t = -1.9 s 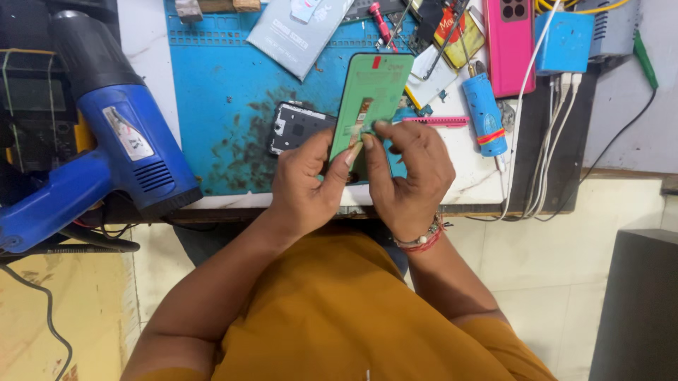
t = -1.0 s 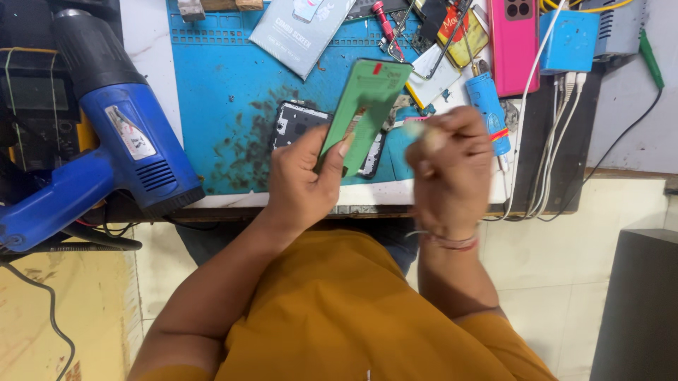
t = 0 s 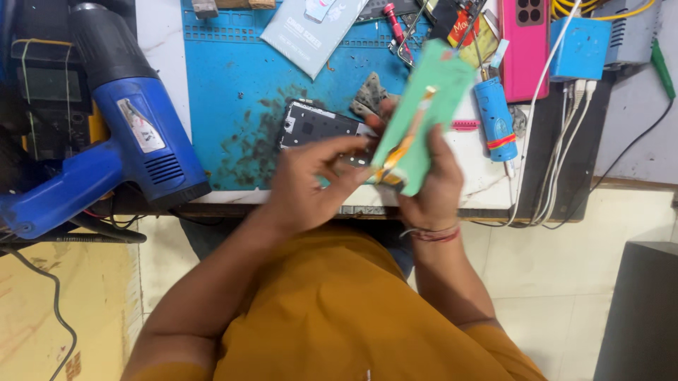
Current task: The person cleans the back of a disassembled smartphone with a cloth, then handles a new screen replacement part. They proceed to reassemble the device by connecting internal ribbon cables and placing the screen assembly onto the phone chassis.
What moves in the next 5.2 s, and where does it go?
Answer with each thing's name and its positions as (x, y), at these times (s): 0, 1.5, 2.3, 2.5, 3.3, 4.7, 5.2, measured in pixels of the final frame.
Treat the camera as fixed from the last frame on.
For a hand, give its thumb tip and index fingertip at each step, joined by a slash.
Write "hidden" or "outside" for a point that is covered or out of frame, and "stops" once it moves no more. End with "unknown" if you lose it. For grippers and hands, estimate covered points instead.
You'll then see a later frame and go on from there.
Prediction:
replacement phone screen with green backing and FITCOM film: (422, 116) (485, 115) (405, 132) (413, 137) (317, 139) hidden hidden
disassembled smartphone chassis: (326, 134) (321, 132) (313, 138) (319, 144) (315, 144) (316, 113) (322, 128)
left hand: (363, 174)/(360, 145) (333, 172)/(306, 74) (301, 181)/(295, 79) (315, 191)/(304, 91) (298, 171)/(303, 78) (302, 125)/(308, 72) (326, 131)/(327, 95)
right hand: (442, 125)/(401, 98) (474, 149)/(445, 104) (397, 189)/(421, 113) (392, 194)/(410, 114) (322, 199)/(339, 149) (364, 169)/(350, 145) (356, 172)/(343, 162)

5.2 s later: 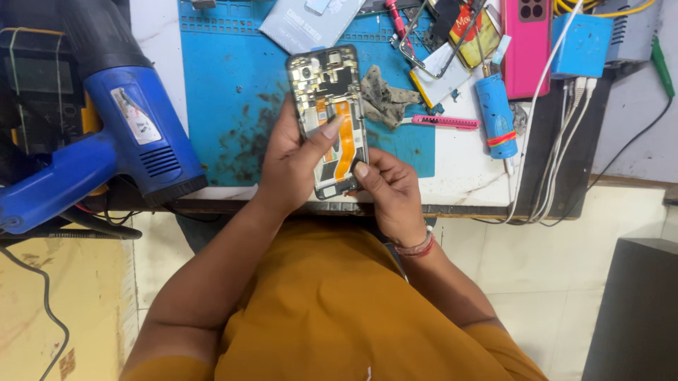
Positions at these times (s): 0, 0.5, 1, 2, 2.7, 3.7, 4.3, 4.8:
disassembled smartphone chassis: (328, 122) (340, 124) (349, 141) (351, 139) (361, 139) stops
left hand: (332, 125)/(334, 88) (324, 124)/(334, 99) (335, 137)/(343, 111) (340, 141)/(343, 110) (346, 154)/(345, 115) (353, 149)/(353, 112) (351, 148)/(354, 113) (350, 155)/(352, 114)
right hand: (361, 167)/(347, 157) (358, 168)/(359, 144) (355, 128)/(389, 81) (353, 127)/(391, 83) (359, 134)/(408, 86) (364, 132)/(406, 82) (363, 130)/(405, 80) (360, 129)/(407, 71)

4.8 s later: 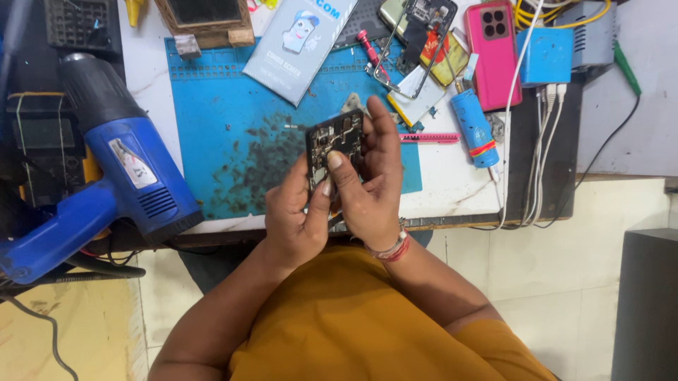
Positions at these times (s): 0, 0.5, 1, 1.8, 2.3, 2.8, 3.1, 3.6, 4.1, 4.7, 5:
disassembled smartphone chassis: (335, 164) (332, 167) (328, 169) (301, 173) (300, 174) (309, 186) (311, 194) (315, 206) (329, 185) (276, 176) (273, 171)
white phone battery with yellow edges: (416, 96) (416, 96) (416, 96) (412, 91) (437, 98) (581, 108) hidden hidden hidden (304, 190) (297, 187)
left hand: (327, 182)/(325, 144) (321, 170)/(326, 140) (318, 180)/(319, 146) (296, 175)/(292, 142) (296, 173)/(292, 143) (301, 175)/(305, 154) (296, 182)/(307, 157) (277, 211)/(334, 158) (256, 156)/(359, 138) (208, 177)/(288, 126) (205, 176)/(285, 121)
right hand: (335, 157)/(373, 100) (339, 146)/(360, 92) (326, 154)/(351, 104) (405, 119)/(428, 82) (431, 100)/(433, 85) (602, 106)/(583, 79) outside/(671, 162) outside outside (295, 218)/(305, 181) (290, 216)/(298, 178)

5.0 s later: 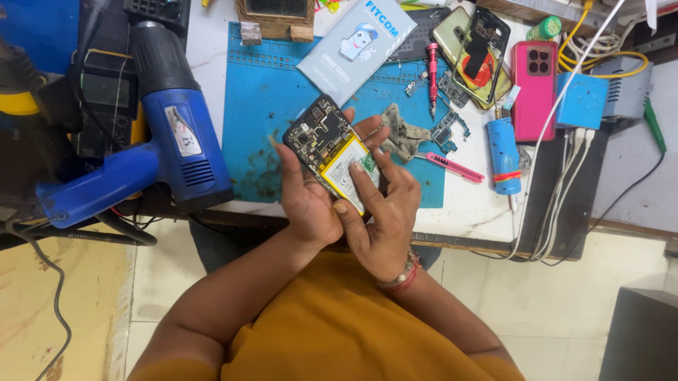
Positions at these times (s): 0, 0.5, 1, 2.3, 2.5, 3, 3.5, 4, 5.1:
disassembled smartphone chassis: (333, 155) (339, 164) (350, 171) (361, 185) (354, 169) (355, 164) (346, 154) (346, 159) (405, 206)
white phone battery with yellow edges: (352, 174) (357, 182) (359, 189) (370, 196) (364, 182) (367, 177) (356, 166) (371, 169) (417, 182)
left hand: (271, 147)/(351, 111) (352, 162)/(355, 122) (375, 184)/(379, 145) (375, 192)/(389, 160) (371, 184)/(379, 157) (374, 178)/(382, 144) (362, 168)/(372, 135) (285, 153)/(350, 112) (373, 213)/(386, 204)
right hand: (338, 200)/(354, 165) (381, 193)/(402, 157) (375, 164)/(384, 140) (383, 170)/(400, 151) (382, 158)/(391, 138) (355, 225)/(379, 150) (345, 220)/(372, 147) (368, 208)/(376, 180) (395, 188)/(407, 181)

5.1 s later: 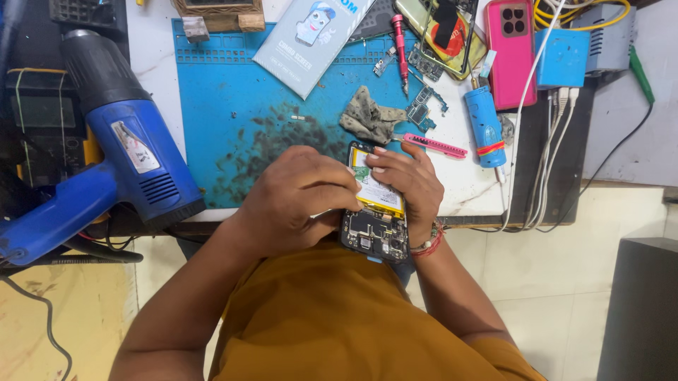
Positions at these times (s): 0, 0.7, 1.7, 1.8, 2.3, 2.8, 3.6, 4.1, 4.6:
replacement phone screen with green backing and FITCOM film: hidden hidden (321, 171) (326, 174) (331, 185) stops
disassembled smartphone chassis: (376, 203) (370, 203) (323, 173) (328, 176) (333, 186) stops
left hand: (342, 215)/(351, 207) (343, 214)/(355, 212) (324, 168)/(320, 156) (321, 168)/(317, 154) (327, 174)/(325, 161) stops
right hand: (366, 183)/(377, 175) (363, 186)/(372, 174) (366, 185)/(355, 171) (368, 178)/(355, 172) (362, 183)/(359, 181) (362, 184)/(359, 183) (361, 181)/(358, 181) stops

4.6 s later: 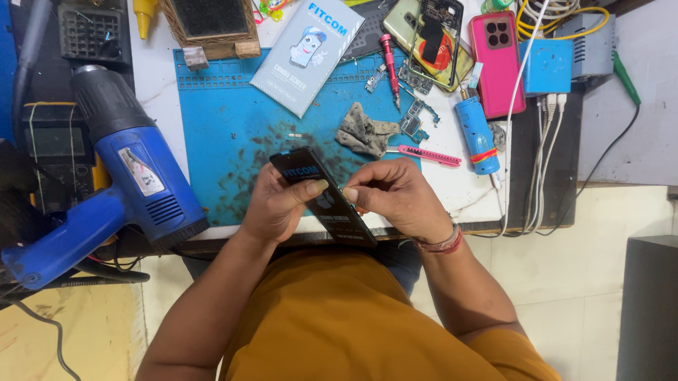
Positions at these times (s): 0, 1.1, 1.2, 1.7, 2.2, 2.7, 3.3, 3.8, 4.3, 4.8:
replacement phone screen with green backing and FITCOM film: (324, 197) (323, 189) (324, 190) (323, 188) (323, 187) (323, 185) (312, 164) (324, 135) (323, 135) (432, 106)
disassembled smartphone chassis: (326, 198) (326, 190) (326, 191) (325, 189) (325, 188) (325, 186) (312, 164) (324, 135) (323, 135) (432, 106)
left hand: (317, 186)/(316, 173) (318, 177)/(319, 168) (317, 177)/(318, 166) (319, 177)/(318, 165) (319, 175)/(318, 164) (319, 175)/(319, 165) (310, 151)/(310, 140) (311, 157)/(321, 142) (315, 159)/(324, 141) (363, 211)/(360, 168)
right hand: (351, 192)/(347, 193) (350, 184)/(349, 185) (350, 184)/(348, 185) (351, 183)/(348, 184) (352, 182)/(349, 183) (352, 182)/(351, 183) (350, 179)/(338, 167) (346, 172)/(335, 159) (345, 171)/(335, 157) (431, 152)/(425, 138)

